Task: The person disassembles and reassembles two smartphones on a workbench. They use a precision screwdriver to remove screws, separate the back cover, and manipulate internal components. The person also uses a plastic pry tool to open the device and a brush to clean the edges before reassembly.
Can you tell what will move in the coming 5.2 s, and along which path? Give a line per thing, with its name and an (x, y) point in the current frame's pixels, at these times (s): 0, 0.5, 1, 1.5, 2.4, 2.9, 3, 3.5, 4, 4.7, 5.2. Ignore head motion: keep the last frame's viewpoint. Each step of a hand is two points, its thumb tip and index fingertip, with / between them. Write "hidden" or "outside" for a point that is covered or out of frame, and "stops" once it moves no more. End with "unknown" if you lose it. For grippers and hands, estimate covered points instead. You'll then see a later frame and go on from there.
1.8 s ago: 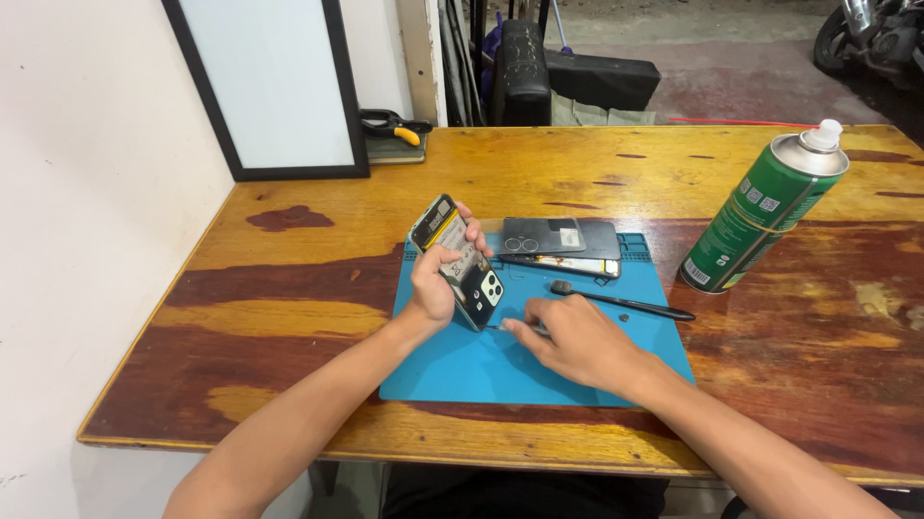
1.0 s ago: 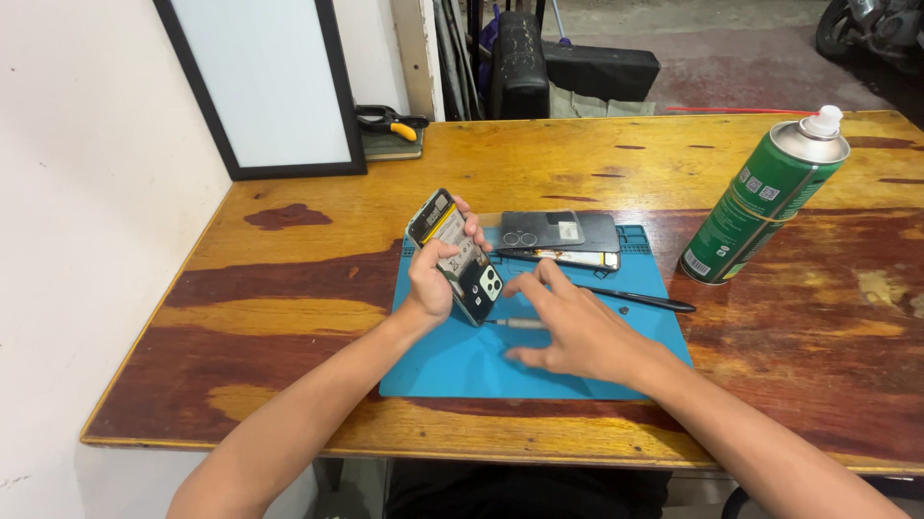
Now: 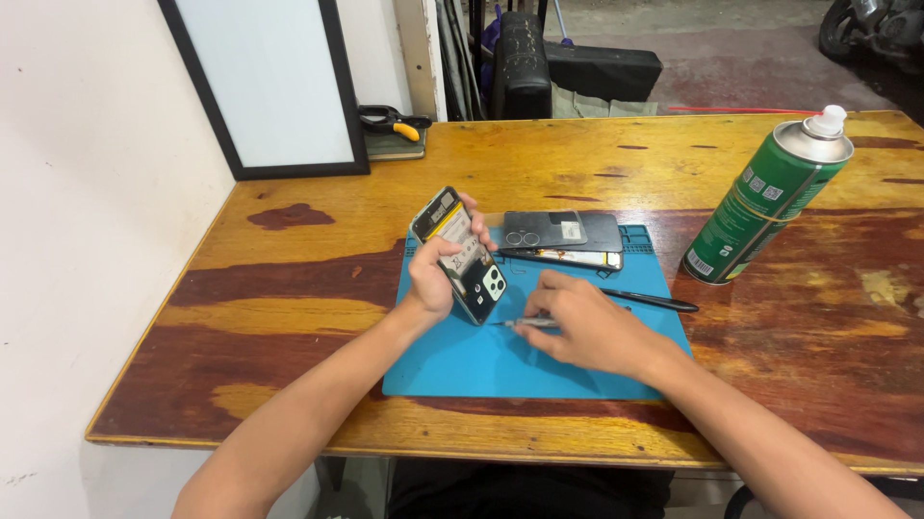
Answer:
silver precision screwdriver: (536, 323) (555, 278) (556, 286) (556, 289) (527, 305) (524, 308) (523, 308) (553, 295) (553, 284) stops
pale square camera lens cover: (494, 283) (496, 298) (496, 300) (495, 300) (510, 298) (511, 309) (512, 310) (542, 323) stops
left hand: (451, 242)/(471, 203) (440, 242)/(488, 201) (440, 246)/(491, 204) (443, 246)/(492, 203) (445, 245)/(484, 211) stops
right hand: (517, 333)/(528, 322) (544, 278)/(551, 276) (543, 292)/(541, 278) (538, 293)/(537, 281) (511, 329)/(515, 281) (510, 334)/(520, 289) (510, 335)/(520, 289) (533, 320)/(548, 301) (539, 291)/(544, 282) (532, 286)/(547, 292) (529, 282)/(544, 282)

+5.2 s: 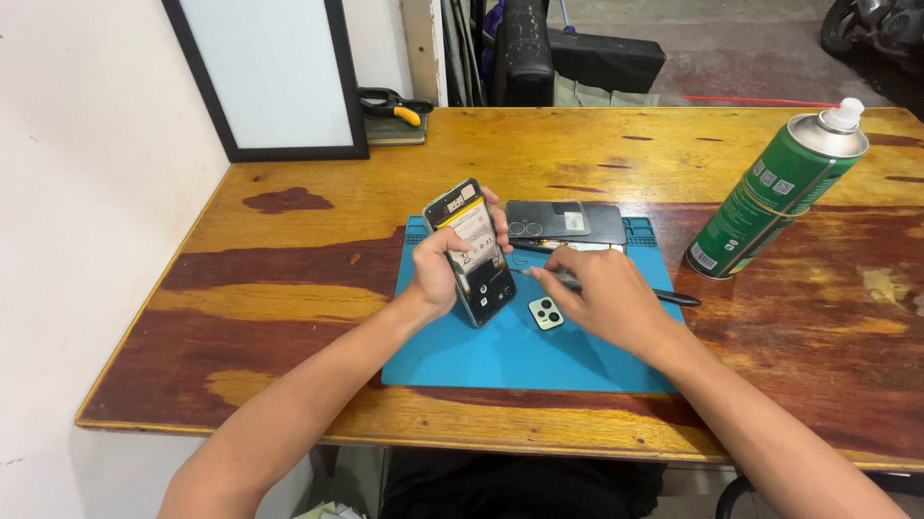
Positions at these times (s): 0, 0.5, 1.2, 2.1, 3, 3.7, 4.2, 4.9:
right hand: (533, 275)/(548, 275) (536, 281)/(563, 291) (533, 276)/(534, 238) (534, 280)/(532, 249) (539, 284)/(539, 253) (544, 282)/(565, 282) (538, 295)/(562, 292) (532, 298)/(557, 292)

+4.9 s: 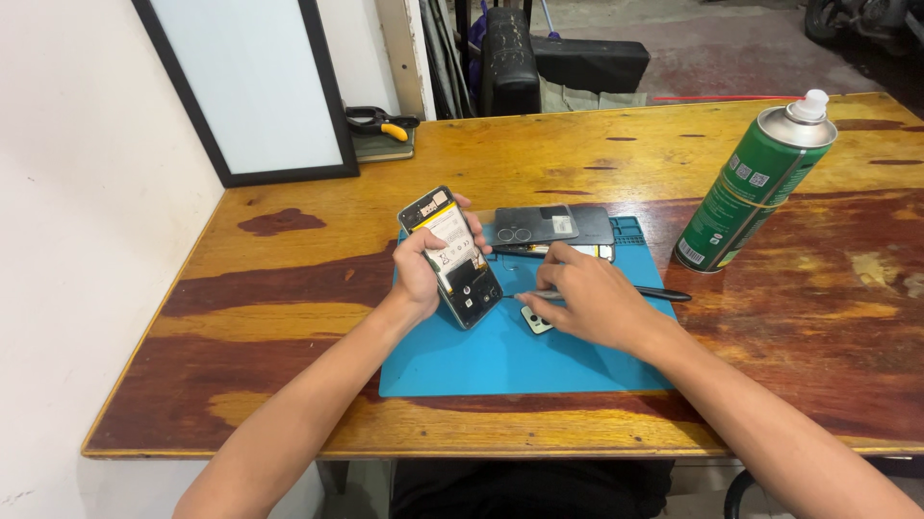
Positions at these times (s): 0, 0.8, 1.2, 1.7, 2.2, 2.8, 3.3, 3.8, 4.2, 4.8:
silver precision screwdriver: (549, 296) (546, 296) (542, 292) (532, 295) (540, 297) (543, 295) (521, 295) (532, 303) (532, 302) (539, 299)
right hand: (522, 304)/(546, 296) (519, 299)/(527, 274) (524, 306)/(513, 267) (520, 287)/(507, 260) (522, 321)/(507, 265) (515, 291)/(522, 262) (517, 303)/(517, 279) (516, 320)/(518, 280) (521, 317)/(517, 274) (524, 312)/(523, 284)

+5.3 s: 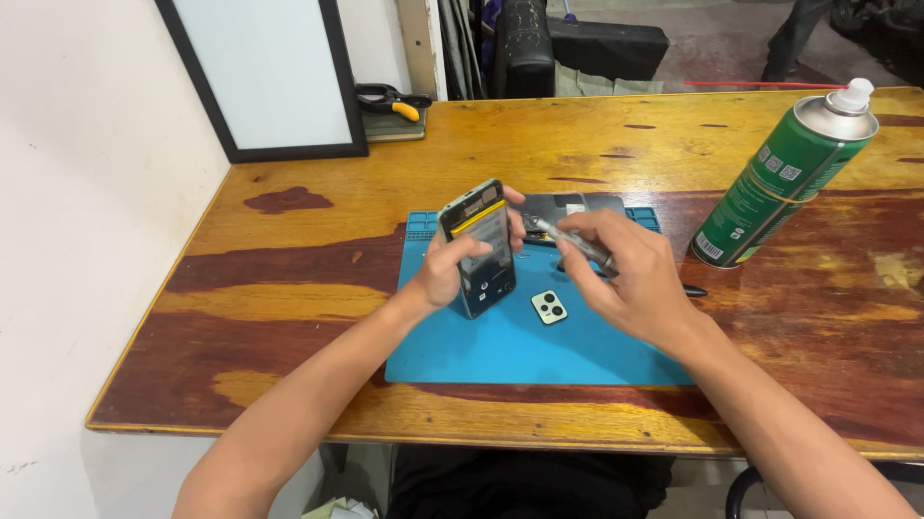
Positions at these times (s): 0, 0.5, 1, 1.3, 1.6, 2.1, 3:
opened smartphone with exposed battery: (479, 248) (470, 245) (483, 243) (491, 259) (502, 271) (509, 273) (482, 258)
left hand: (483, 248)/(517, 201) (459, 236)/(482, 186) (486, 212)/(492, 177) (487, 241)/(517, 197) (500, 264)/(531, 211) (521, 250)/(536, 208) (493, 260)/(520, 207)
right hand: (562, 246)/(566, 225) (560, 242)/(564, 222) (553, 245)/(555, 222) (544, 258)/(565, 257) (527, 269)/(573, 270) (533, 256)/(563, 260) (550, 253)/(549, 237)

